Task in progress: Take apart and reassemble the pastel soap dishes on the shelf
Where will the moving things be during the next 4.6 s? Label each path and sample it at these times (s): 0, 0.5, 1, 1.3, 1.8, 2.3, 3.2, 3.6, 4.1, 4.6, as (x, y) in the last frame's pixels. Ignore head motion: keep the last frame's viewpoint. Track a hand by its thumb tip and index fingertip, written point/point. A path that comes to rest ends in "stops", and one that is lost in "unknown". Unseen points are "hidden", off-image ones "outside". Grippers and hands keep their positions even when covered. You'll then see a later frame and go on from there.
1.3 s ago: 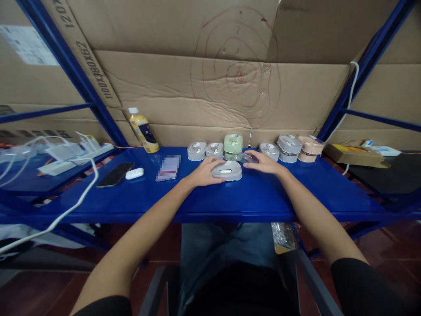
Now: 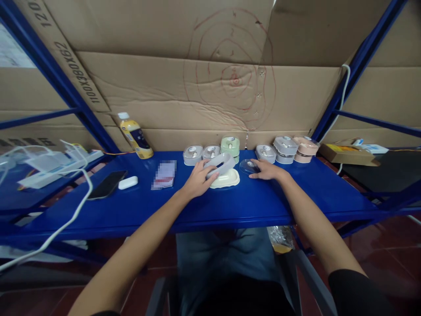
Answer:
grey soap dish tray: (220, 165) (227, 176) (228, 180) (245, 176) (246, 158) stops
clear soap dish lid: (249, 166) (241, 163) (229, 174) (245, 169) (247, 152) stops
cream soap dish base: (226, 180) (226, 180) (231, 187) (245, 182) (248, 163) stops
green soap dish tray: (230, 147) (230, 147) (230, 147) (230, 147) (230, 147) (228, 147) (228, 180) (230, 178) (224, 160) (228, 179)
clear soap dish lid: (230, 141) (230, 141) (230, 141) (230, 141) (230, 141) (228, 141) (228, 174) (255, 154) (254, 154) (234, 169)
left hand: (217, 173)/(217, 169) (225, 186)/(221, 163) (228, 189)/(221, 160) (221, 177)/(218, 164) (221, 176)/(219, 169) (220, 174)/(219, 168) (227, 190)/(223, 163) (225, 185)/(228, 180) (214, 166)/(215, 164) (225, 188)/(222, 163)
right hand: (249, 177)/(250, 161) (237, 175)/(235, 155) (230, 188)/(224, 166) (250, 187)/(246, 163) (240, 158)/(250, 145) (221, 147)/(235, 139) (229, 191)/(224, 166) (248, 157)/(250, 149) (248, 154)/(250, 149) (232, 182)/(229, 162)

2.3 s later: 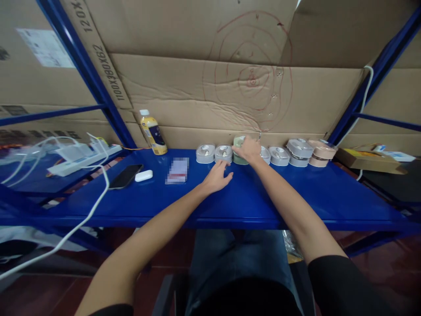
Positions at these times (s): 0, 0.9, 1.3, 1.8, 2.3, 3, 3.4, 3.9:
green soap dish tray: (240, 147) (240, 178) (242, 177) (236, 159) (241, 178) (241, 179) (268, 143) (277, 147)
clear soap dish lid: (240, 140) (240, 172) (269, 154) (268, 154) (247, 168) (242, 173) (270, 138) (278, 142)
cream soap dish base: hidden (246, 191) (249, 187) (249, 187) (249, 187) (247, 189) (269, 150) hidden
left hand: (232, 173)/(230, 167) (240, 189)/(235, 162) (238, 184)/(239, 179) (226, 164)/(227, 162) (237, 187)/(234, 162) (237, 188)/(235, 164) (230, 171)/(227, 160) (230, 172)/(228, 167)
right hand: (233, 147)/(247, 139) (241, 190)/(237, 165) (261, 156)/(262, 149) (262, 154)/(263, 149) (245, 181)/(242, 160) (246, 193)/(237, 165) (264, 150)/(275, 133) (270, 147)/(284, 142)

